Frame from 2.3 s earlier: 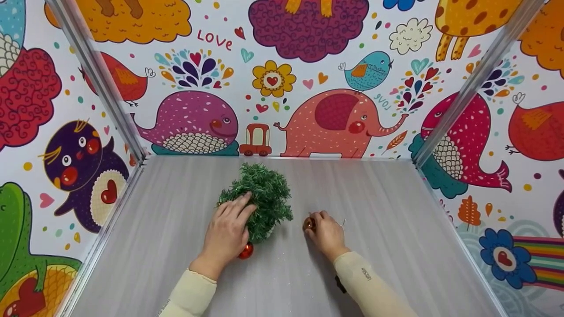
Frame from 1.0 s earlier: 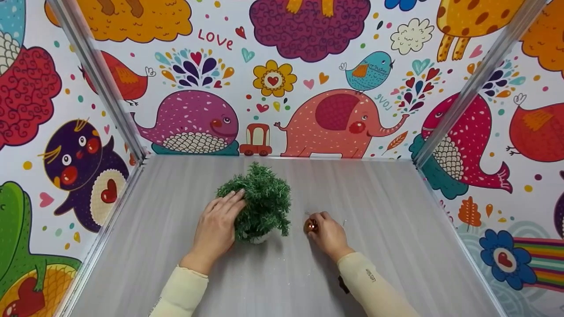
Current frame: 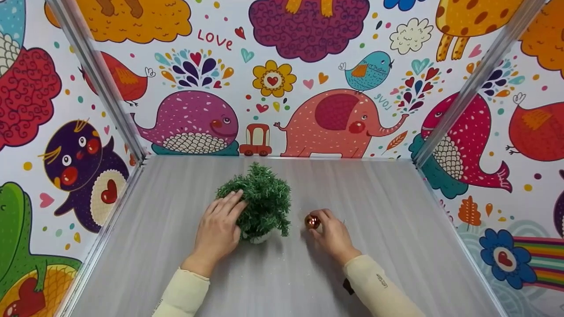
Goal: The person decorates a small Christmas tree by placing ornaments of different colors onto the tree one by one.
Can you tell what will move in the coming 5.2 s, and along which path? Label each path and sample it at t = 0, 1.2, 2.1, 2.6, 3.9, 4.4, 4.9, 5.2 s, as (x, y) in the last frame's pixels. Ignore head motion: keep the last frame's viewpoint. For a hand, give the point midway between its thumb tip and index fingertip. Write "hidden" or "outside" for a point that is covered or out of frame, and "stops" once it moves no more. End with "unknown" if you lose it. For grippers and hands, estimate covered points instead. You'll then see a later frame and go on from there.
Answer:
shiny copper ball ornament: (312, 221) (296, 230) (286, 234) (286, 235) (272, 243) (273, 243) (275, 238) (277, 236)
left hand: (240, 215) (269, 223) (273, 231) (269, 231) (272, 231) (269, 232) (267, 227) (267, 224)
right hand: (310, 226) (296, 236) (288, 240) (288, 241) (273, 237) (277, 236) (279, 228) (279, 225)

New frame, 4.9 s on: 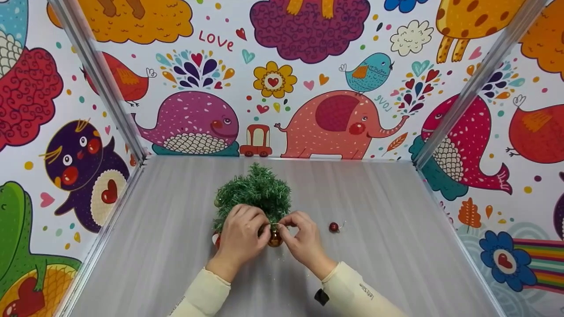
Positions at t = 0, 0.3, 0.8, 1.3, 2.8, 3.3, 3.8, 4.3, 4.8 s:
left hand: (267, 228) (267, 225) (264, 225) (262, 226) (261, 213) stops
right hand: (279, 229) (279, 226) (277, 225) (276, 229) (287, 231) (300, 237) (317, 235) (343, 234) (340, 233)

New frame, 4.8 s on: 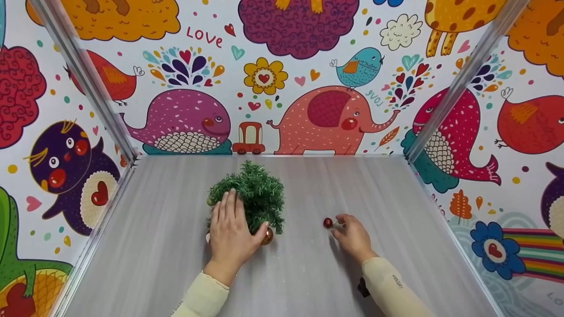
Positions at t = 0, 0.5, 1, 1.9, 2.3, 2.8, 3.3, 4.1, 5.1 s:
left hand: (253, 213) (255, 215) (256, 215) (256, 215) (252, 215) (246, 217) (238, 217) (232, 215) (249, 221)

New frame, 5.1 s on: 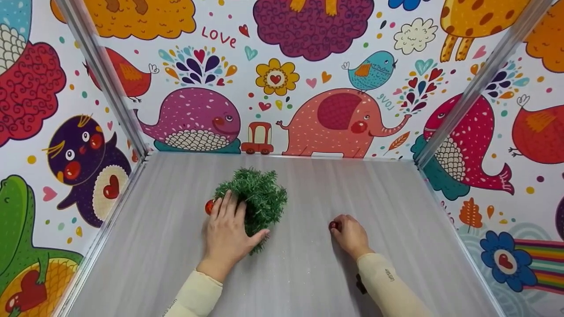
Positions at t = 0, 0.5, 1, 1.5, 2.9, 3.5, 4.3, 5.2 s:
small dark red ball ornament: (333, 225) (333, 226) (327, 218) (308, 213) (267, 237) (262, 240) (265, 232) (267, 234)
right hand: (334, 230) (334, 229) (325, 224) (306, 218) (273, 235) (262, 236) (269, 222) (270, 224)

